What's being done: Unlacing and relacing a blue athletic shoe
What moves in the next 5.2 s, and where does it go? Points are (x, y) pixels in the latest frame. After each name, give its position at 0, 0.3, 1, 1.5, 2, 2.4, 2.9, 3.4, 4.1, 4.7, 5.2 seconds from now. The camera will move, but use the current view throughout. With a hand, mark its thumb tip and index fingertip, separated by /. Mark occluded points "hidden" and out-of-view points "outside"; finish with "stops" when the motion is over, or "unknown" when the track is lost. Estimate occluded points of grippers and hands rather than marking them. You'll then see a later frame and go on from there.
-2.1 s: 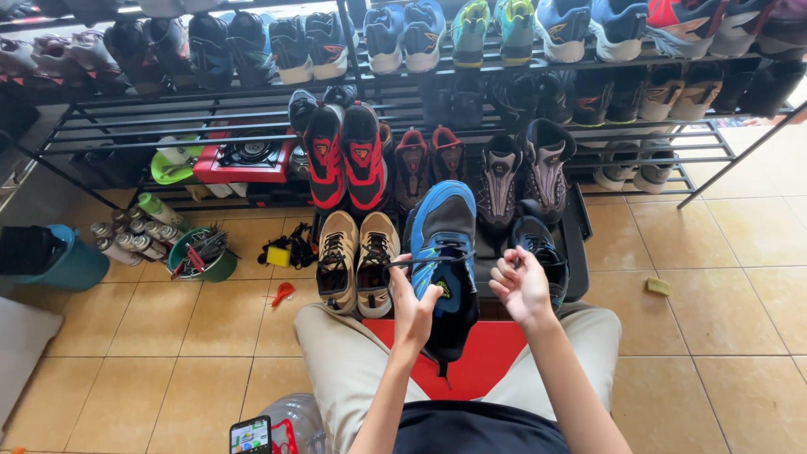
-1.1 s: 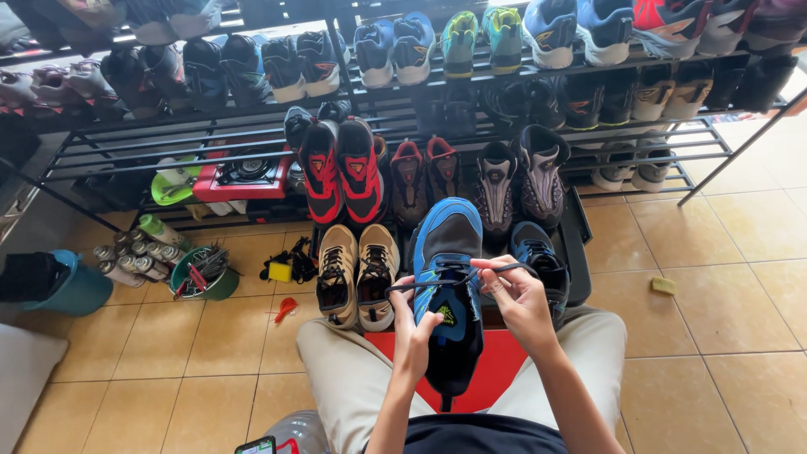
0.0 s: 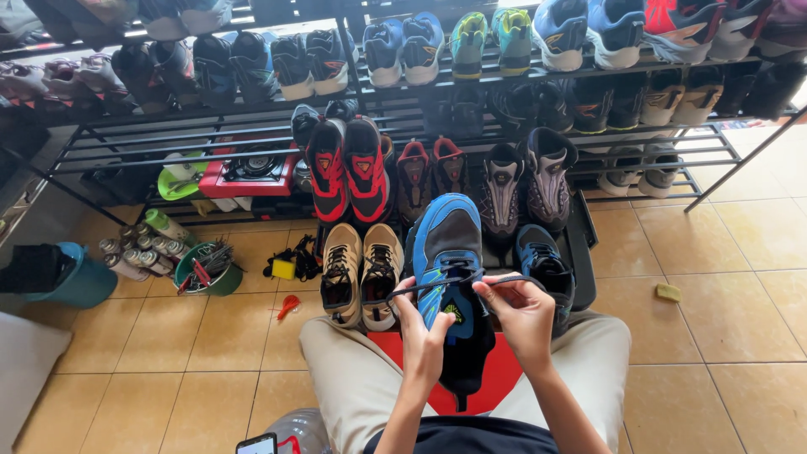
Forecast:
blue and black athletic shoe: (450, 288) (440, 282) (445, 286) (451, 282) (437, 266) (442, 276) (439, 264) (440, 274) (436, 267) (448, 278) (448, 281)
black shoelace: (455, 277) (449, 271) (455, 275) (459, 272) (442, 256) (450, 264) (445, 250) (448, 259) (442, 257) (454, 268) (455, 271)
left hand: (448, 317)/(417, 284) (442, 309)/(406, 282) (454, 314)/(414, 284) (458, 312)/(420, 282) (429, 289)/(407, 272) (443, 300)/(410, 276) (432, 281)/(410, 264) (439, 293)/(410, 272) (430, 289)/(406, 270) (448, 305)/(417, 276) (445, 307)/(414, 278)
right hand: (480, 288)/(485, 280) (477, 290)/(474, 278) (479, 295)/(482, 274) (487, 290)/(478, 280) (470, 363)/(455, 372) (473, 302)/(463, 281) (456, 333)/(453, 327) (470, 295)/(459, 274) (454, 365)/(449, 367) (483, 262)/(479, 257) (492, 279)/(483, 278)

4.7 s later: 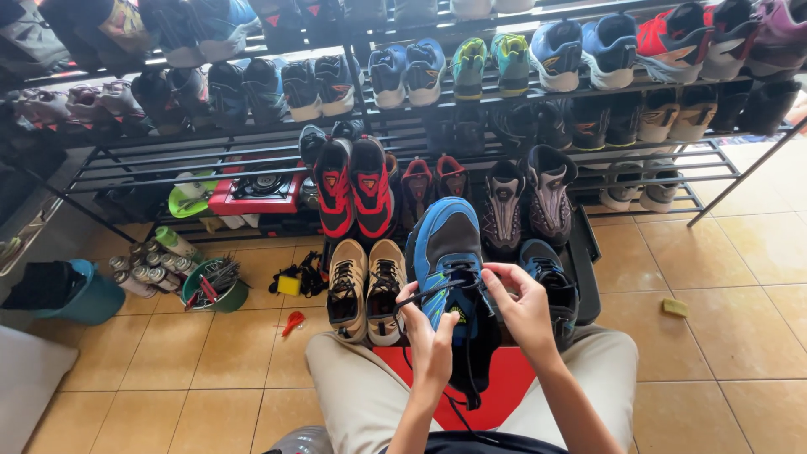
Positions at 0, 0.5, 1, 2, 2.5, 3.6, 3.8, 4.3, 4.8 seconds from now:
blue and black athletic shoe: (451, 290) (452, 293) (455, 295) (450, 293) (446, 288) (447, 285) (447, 284) (458, 290) (483, 277)
black shoelace: (458, 280) (458, 283) (461, 285) (459, 279) (456, 273) (452, 274) (451, 274) (463, 282) (489, 263)
left hand: (452, 316)/(421, 289) (449, 319)/(419, 290) (453, 325)/(419, 291) (449, 320)/(416, 291) (454, 315)/(415, 288) (441, 314)/(411, 286) (441, 317)/(412, 286) (452, 326)/(422, 283) (436, 312)/(443, 308)
right hand: (485, 274)/(482, 269) (494, 290)/(486, 290) (487, 287)/(488, 298) (504, 282)/(506, 274) (479, 305)/(475, 290) (472, 332)/(461, 322) (479, 330)/(464, 324) (473, 344)/(501, 271) (492, 323)/(512, 272)

